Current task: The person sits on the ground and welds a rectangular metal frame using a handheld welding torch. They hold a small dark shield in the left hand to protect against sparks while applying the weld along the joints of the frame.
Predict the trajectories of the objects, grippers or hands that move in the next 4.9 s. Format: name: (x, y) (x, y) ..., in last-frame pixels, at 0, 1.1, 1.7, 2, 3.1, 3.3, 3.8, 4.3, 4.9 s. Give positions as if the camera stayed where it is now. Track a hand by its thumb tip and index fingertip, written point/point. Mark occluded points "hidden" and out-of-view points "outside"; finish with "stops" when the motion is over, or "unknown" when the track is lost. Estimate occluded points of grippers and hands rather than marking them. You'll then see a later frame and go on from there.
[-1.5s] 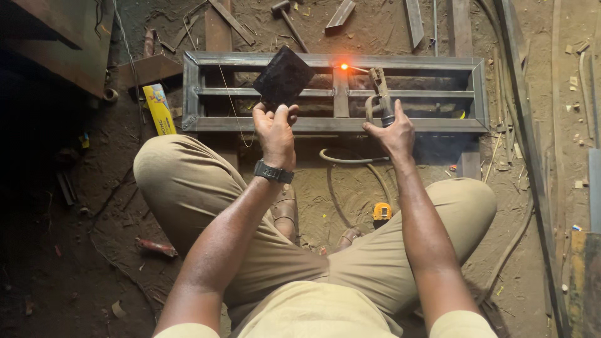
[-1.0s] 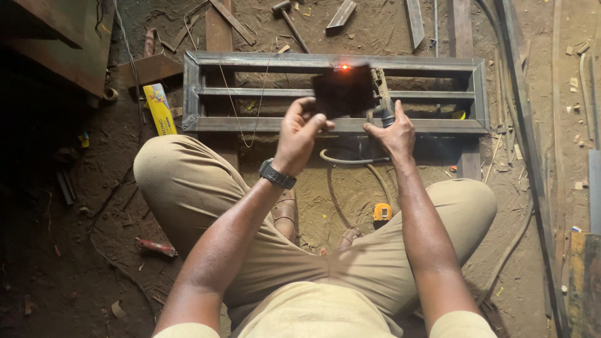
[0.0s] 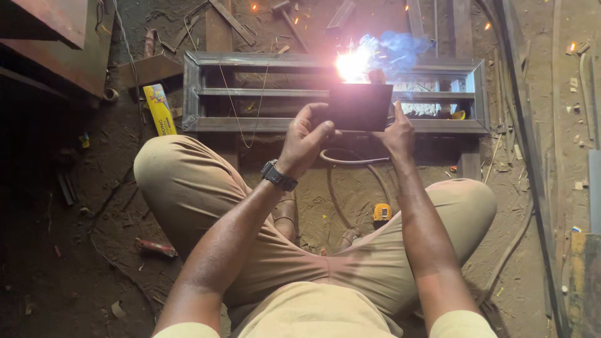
small dark welding shield glass: (360, 107) (296, 88) (312, 108) (319, 112) (348, 137) (314, 117) (315, 117) (331, 127) (353, 141)
welding electrode holder with rod and cable: (388, 105) (389, 133) (382, 148) (382, 146) (386, 156) (384, 145) (382, 147) (385, 156) (384, 155)
left hand: (331, 123)/(331, 107) (293, 119)/(282, 107) (302, 138)/(294, 126) (309, 141)/(301, 127) (325, 155)/(322, 137) (306, 142)/(296, 129) (306, 143)/(297, 132) (329, 159)/(326, 144) (329, 160)/(330, 145)
right hand: (361, 124)/(400, 100) (370, 162)/(407, 137) (366, 179)/(402, 149) (365, 179)/(401, 150) (365, 178)/(403, 149) (365, 177)/(403, 148) (365, 179)/(402, 151) (365, 178)/(397, 154) (363, 178)/(401, 150)

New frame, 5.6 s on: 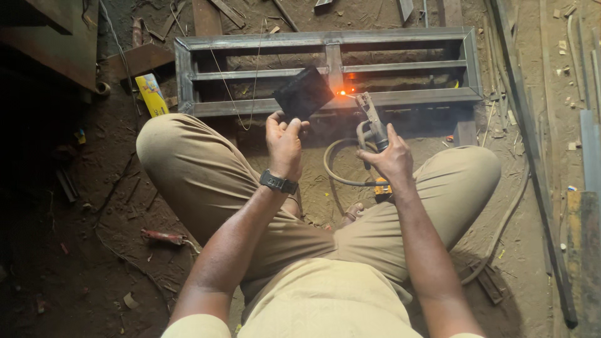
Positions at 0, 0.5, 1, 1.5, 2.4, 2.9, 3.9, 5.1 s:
small dark welding shield glass: (304, 94) (340, 117) (343, 116) (305, 95) (347, 117) (318, 101) (346, 116) (313, 97)
left hand: (298, 121)/(287, 111) (323, 135)/(322, 124) (322, 137)/(322, 122) (298, 122)/(288, 112) (324, 135)/(324, 120) (307, 125)/(302, 113) (325, 137)/(324, 122) (302, 123)/(294, 114)

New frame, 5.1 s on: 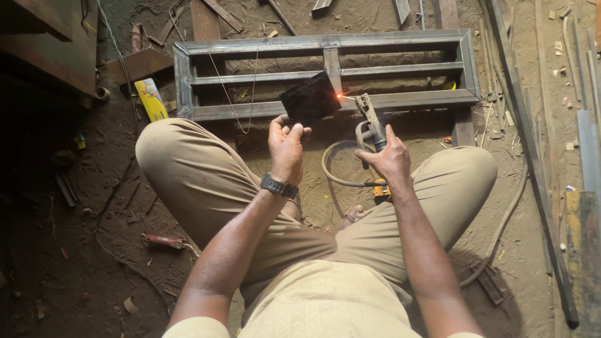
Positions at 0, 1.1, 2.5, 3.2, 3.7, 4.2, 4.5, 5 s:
small dark welding shield glass: (310, 99) hidden (335, 117) (324, 111) (298, 98) (337, 117) (339, 118) (304, 99)
left hand: (300, 125)/(292, 116) (318, 134)/(314, 120) (316, 134)/(316, 122) (307, 130)/(302, 119) (292, 125)/(283, 117) (318, 138)/(318, 125) (318, 137)/(317, 123) (297, 126)/(288, 116)

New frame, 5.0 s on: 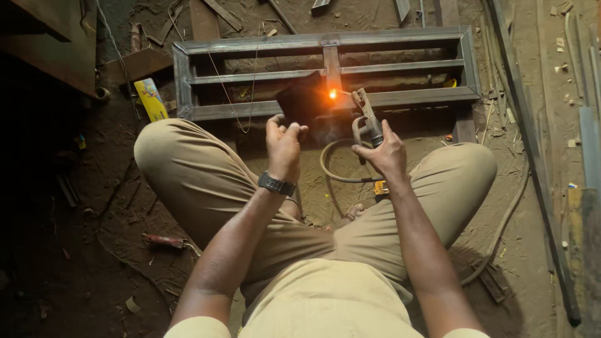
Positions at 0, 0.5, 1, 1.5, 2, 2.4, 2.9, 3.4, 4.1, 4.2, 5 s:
small dark welding shield glass: (303, 98) (307, 96) (339, 115) (303, 98) (292, 96) (335, 113) (321, 111) (317, 102) (336, 119) (336, 119) (401, 116)
welding electrode holder with rod and cable: (370, 118) (368, 120) (370, 124) (373, 115) (368, 120) (369, 126) (369, 116) (368, 120) (372, 117) (377, 114) (398, 138)
left hand: (297, 124)/(288, 114) (297, 124)/(289, 112) (319, 134)/(317, 122) (297, 123)/(287, 113) (289, 123)/(279, 116) (316, 133)/(312, 120) (306, 128)/(301, 117) (303, 127)/(298, 117) (318, 136)/(315, 124) (319, 135)/(315, 124) (372, 132)/(373, 119)
right hand: (354, 150)/(388, 120) (354, 151)/(386, 122) (353, 152)/(387, 122) (355, 146)/(390, 118) (353, 151)/(387, 121) (353, 152)/(385, 124) (352, 148)/(383, 118) (354, 150)/(387, 122) (354, 147)/(392, 120) (357, 144)/(392, 122) (378, 149)/(387, 150)

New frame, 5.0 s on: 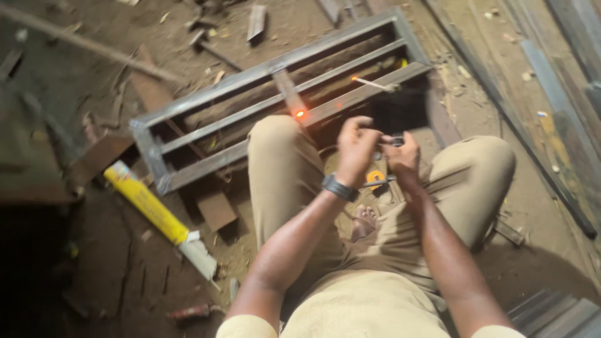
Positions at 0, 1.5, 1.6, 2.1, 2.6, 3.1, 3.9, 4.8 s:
small dark welding shield glass: (396, 110) (328, 63) (337, 58) (350, 46) (349, 40) (356, 37) (400, 52) (392, 46)
welding electrode holder with rod and cable: (397, 127) (454, 61) (459, 61) (445, 44) (435, 53) (432, 56) (430, 63) (431, 61)
left hand: (375, 133)/(371, 120) (327, 87)/(317, 82) (335, 83)/(324, 77) (346, 69)/(336, 64) (343, 64)/(335, 60) (345, 61)/(337, 55) (374, 69)/(373, 58) (370, 63)/(367, 52)
right hand: (382, 143)/(390, 141) (426, 88)/(443, 79) (430, 87)/(448, 76) (425, 75)/(453, 50) (418, 86)/(455, 53) stops

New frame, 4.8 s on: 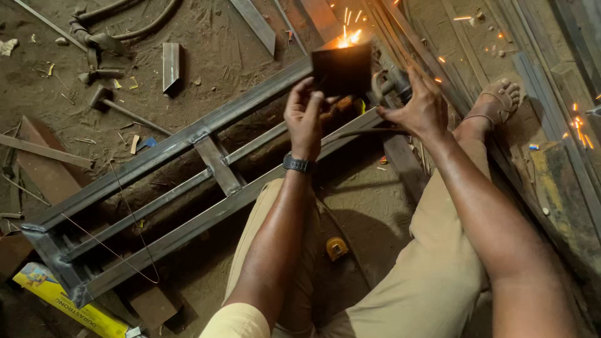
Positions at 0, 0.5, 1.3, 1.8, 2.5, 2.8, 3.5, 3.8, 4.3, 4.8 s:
small dark welding shield glass: (342, 69) (287, 64) (341, 62) (360, 74) (285, 67) (292, 67) (360, 74) (320, 58) (286, 63) hidden
welding electrode holder with rod and cable: (393, 75) (394, 60) (391, 61) (394, 64) (392, 59) (390, 59) (394, 55) (396, 53) (395, 55) hidden
left hand: (318, 93)/(313, 79) (290, 95)/(278, 89) (319, 94)/(313, 78) (333, 98)/(327, 80) (282, 98)/(272, 93) (286, 98)/(277, 91) (332, 98)/(327, 80) (305, 90)/(295, 75) (287, 94)/(276, 89) (329, 95)/(322, 74)
right hand: (381, 110)/(414, 63) (381, 101)/(418, 57) (374, 99)/(415, 55) (377, 100)/(416, 58) (376, 99)/(415, 55) (376, 100)/(416, 56) (377, 99)/(406, 53) (379, 92)/(419, 47) stops

